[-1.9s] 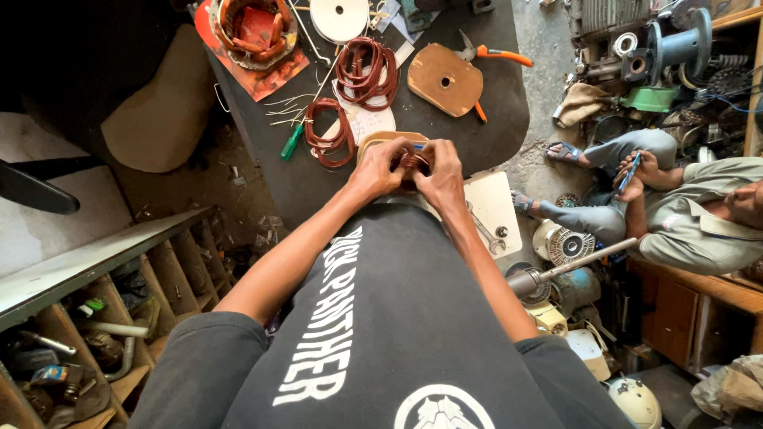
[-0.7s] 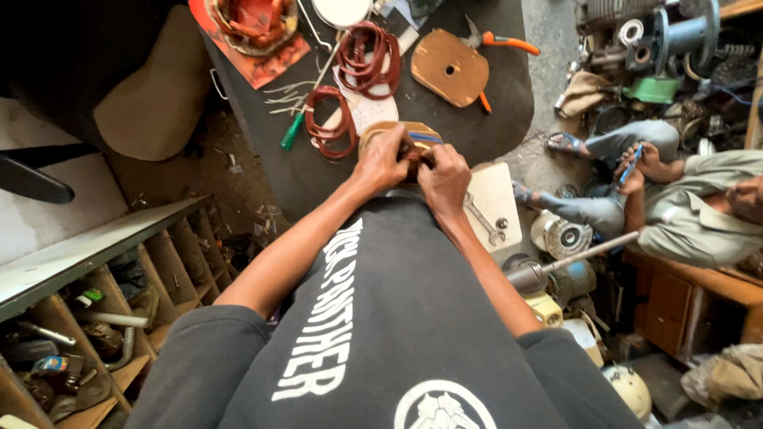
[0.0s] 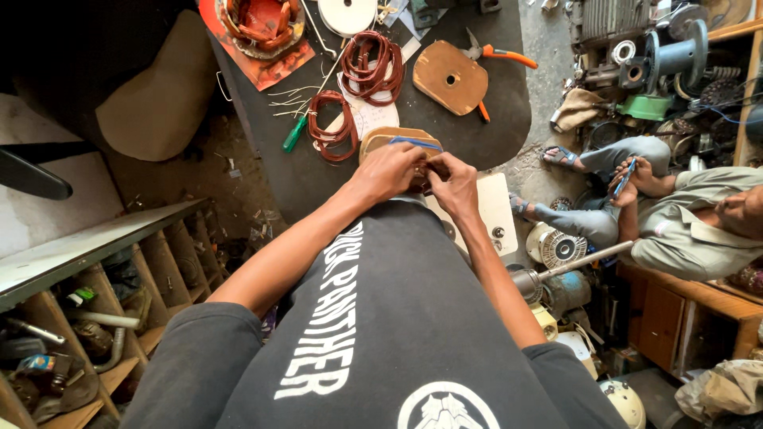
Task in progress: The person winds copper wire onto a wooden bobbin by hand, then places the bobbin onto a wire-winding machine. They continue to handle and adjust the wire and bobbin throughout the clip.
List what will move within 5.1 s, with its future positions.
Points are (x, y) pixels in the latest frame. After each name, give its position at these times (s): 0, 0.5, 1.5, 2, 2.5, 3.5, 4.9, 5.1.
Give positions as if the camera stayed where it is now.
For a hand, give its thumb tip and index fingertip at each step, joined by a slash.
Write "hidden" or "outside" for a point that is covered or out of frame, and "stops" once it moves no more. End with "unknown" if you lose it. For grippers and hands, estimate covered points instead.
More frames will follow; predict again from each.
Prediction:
short white tie wire: hidden hidden hidden hidden hidden hidden (424, 174) (421, 158)
left hand: (410, 170)/(420, 158) (429, 151)/(431, 150) (428, 151)/(428, 164) (427, 154)/(427, 150) (420, 164)/(424, 154) (425, 173)/(423, 173) (421, 148)/(422, 159) (422, 150)/(425, 154)
right hand: (428, 168)/(429, 161) (424, 167)/(428, 157) (433, 161)/(432, 156) (429, 159)/(428, 153) (364, 85)/(360, 79) (297, 87)/(287, 73) (426, 186)/(433, 182) (422, 169)/(428, 169)

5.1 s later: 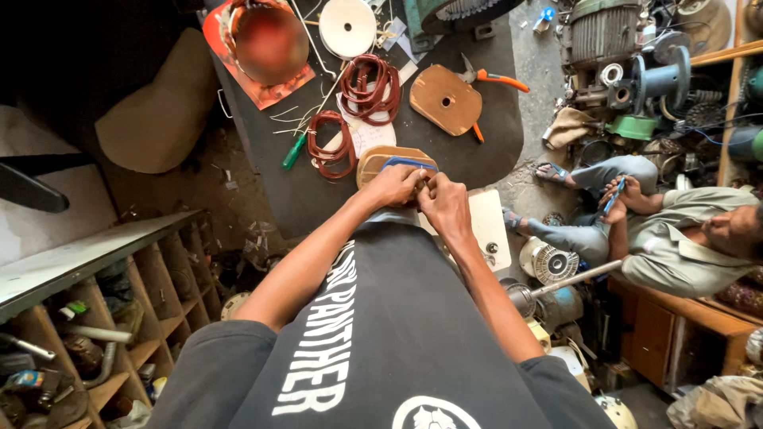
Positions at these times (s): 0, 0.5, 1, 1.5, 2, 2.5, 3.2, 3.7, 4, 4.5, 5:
copper wire coil: (418, 191) (421, 189) (421, 187) (425, 189) (420, 191) (419, 190) (420, 200) (417, 210) (417, 209) (413, 209) (419, 210)
left hand: (424, 170)/(427, 174) (422, 170)/(419, 167) (419, 170)/(415, 168) (416, 176)/(422, 170) (419, 175)/(420, 173) (421, 175)/(418, 175) (418, 189)/(423, 185) (418, 192)/(419, 191) (417, 191)/(415, 191) (416, 192)/(416, 194) (425, 193)/(420, 188)
right hand: (424, 189)/(429, 189) (421, 183)/(426, 185) (429, 167)/(434, 164) (430, 167)/(431, 165) (430, 170)/(433, 163) (425, 181)/(427, 169) (426, 194)/(423, 187) (424, 205)/(421, 193) (425, 205)/(429, 189) (423, 192)/(424, 190) (428, 193)/(425, 192)

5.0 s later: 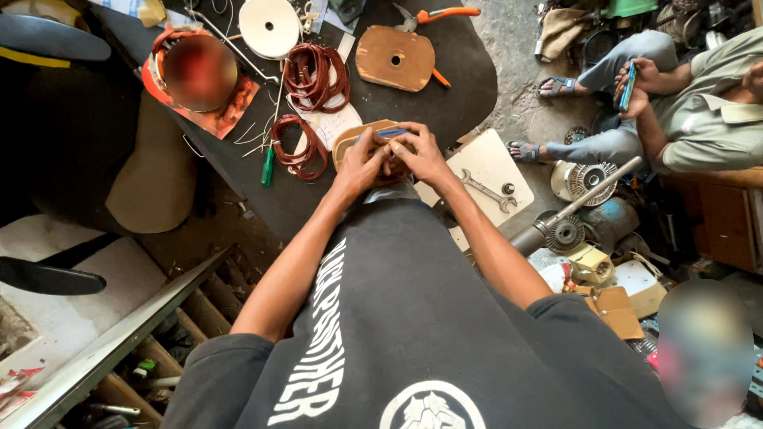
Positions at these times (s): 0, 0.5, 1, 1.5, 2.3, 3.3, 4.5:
blue-edged wooden plate: (384, 137) (384, 137) (384, 137) (384, 137) (384, 137) (384, 137) (384, 46)
small wooden former block: hidden hidden hidden (375, 147) (378, 46) (375, 50) hidden
oval wooden plate with hole: (395, 58) (395, 58) (395, 58) (395, 58) (380, 48) (389, 52) (389, 52)
copper wire coil: (392, 166) (393, 168) (398, 164) (392, 157) (371, 161) (376, 158) (377, 153)
left hand: (387, 146)/(381, 143) (387, 154)/(383, 147) (392, 147)/(382, 142) (380, 169)/(374, 153) (367, 168)/(372, 162) stops
right hand: (395, 144)/(395, 145) (392, 147)/(394, 151) (393, 143)/(397, 145) (385, 135)/(388, 127) (376, 64)/(381, 25) (364, 86)/(373, 43) (379, 65)/(387, 17)

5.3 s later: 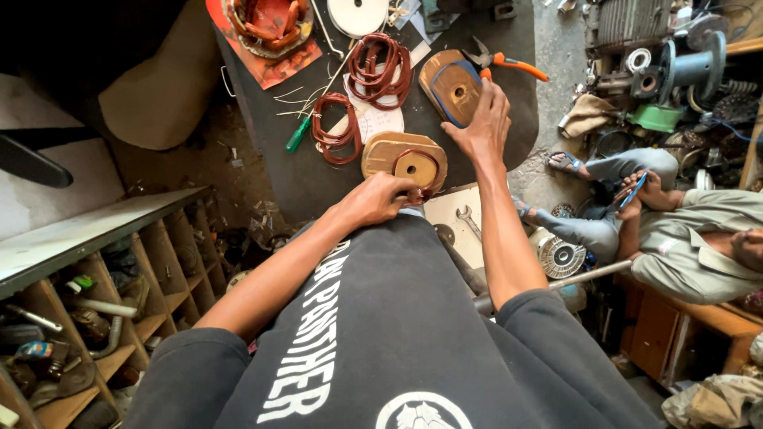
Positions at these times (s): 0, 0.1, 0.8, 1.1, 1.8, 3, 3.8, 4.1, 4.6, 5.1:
copper wire coil: (420, 194) (416, 193) (413, 195) (414, 198) (417, 196) (418, 195) (419, 192) (420, 186) (417, 178) (420, 184)
left hand: (407, 202)/(415, 196) (410, 198)/(414, 189) (408, 177)/(416, 151) (402, 176)/(413, 155) (412, 174)/(419, 151) (408, 170)/(419, 153) (399, 173)/(420, 152) (401, 172)/(421, 152) (406, 165)/(415, 153) (412, 173)/(412, 170)
right hand: (446, 125)/(486, 78) (442, 128)/(472, 87) (425, 165)/(428, 151) (423, 181)/(434, 160) (418, 176)/(438, 162) (439, 172)/(441, 163) (432, 179)/(432, 165) (431, 158)/(419, 157) (432, 154)/(431, 156) (371, 113)/(371, 106)

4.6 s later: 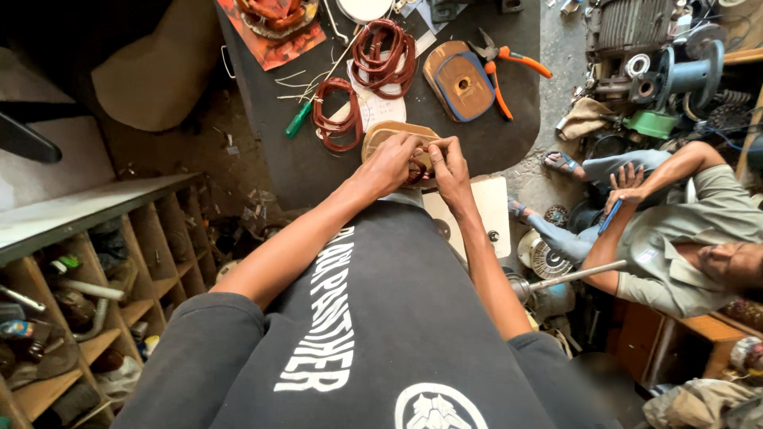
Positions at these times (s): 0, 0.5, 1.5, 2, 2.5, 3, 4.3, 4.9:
short white tie wire: hidden hidden hidden (335, 66) (427, 149) (422, 154) (427, 154) hidden
left hand: (408, 156)/(418, 145) (413, 165)/(413, 163) (419, 185)/(427, 162) (416, 169)/(428, 160) (418, 156)/(427, 148) (417, 156)/(422, 152) (419, 157)/(425, 155) (425, 172)/(428, 152)
right hand: (435, 147)/(433, 149) (376, 100)/(377, 93) (299, 103)/(301, 101) (349, 81)/(350, 59) (434, 148)/(438, 131) (435, 162)/(433, 153) (438, 156)/(449, 151) (436, 158)/(442, 145)

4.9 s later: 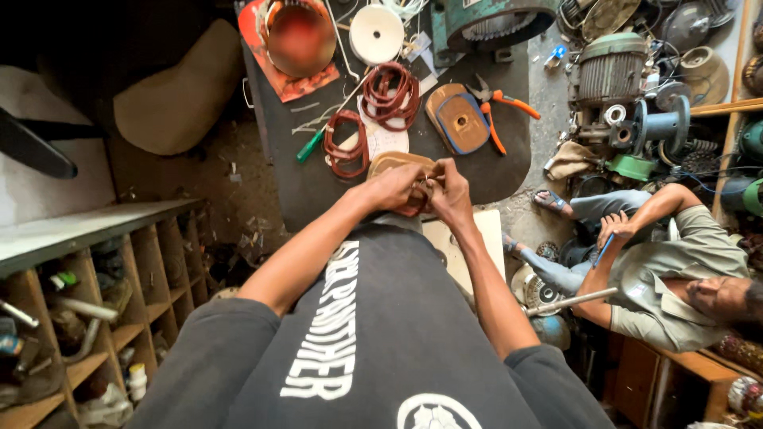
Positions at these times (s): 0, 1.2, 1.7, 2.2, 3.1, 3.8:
copper wire coil: (415, 199) (422, 177) (420, 169) stops
left hand: (420, 193)/(423, 175) (420, 157)/(435, 144) (413, 151)/(424, 145) (407, 151)/(417, 140) (408, 149)/(417, 142) (415, 153)/(418, 145)
right hand: (430, 180)/(436, 167) (437, 156)/(439, 148) (434, 147)/(443, 142) (430, 149)/(431, 145) stops

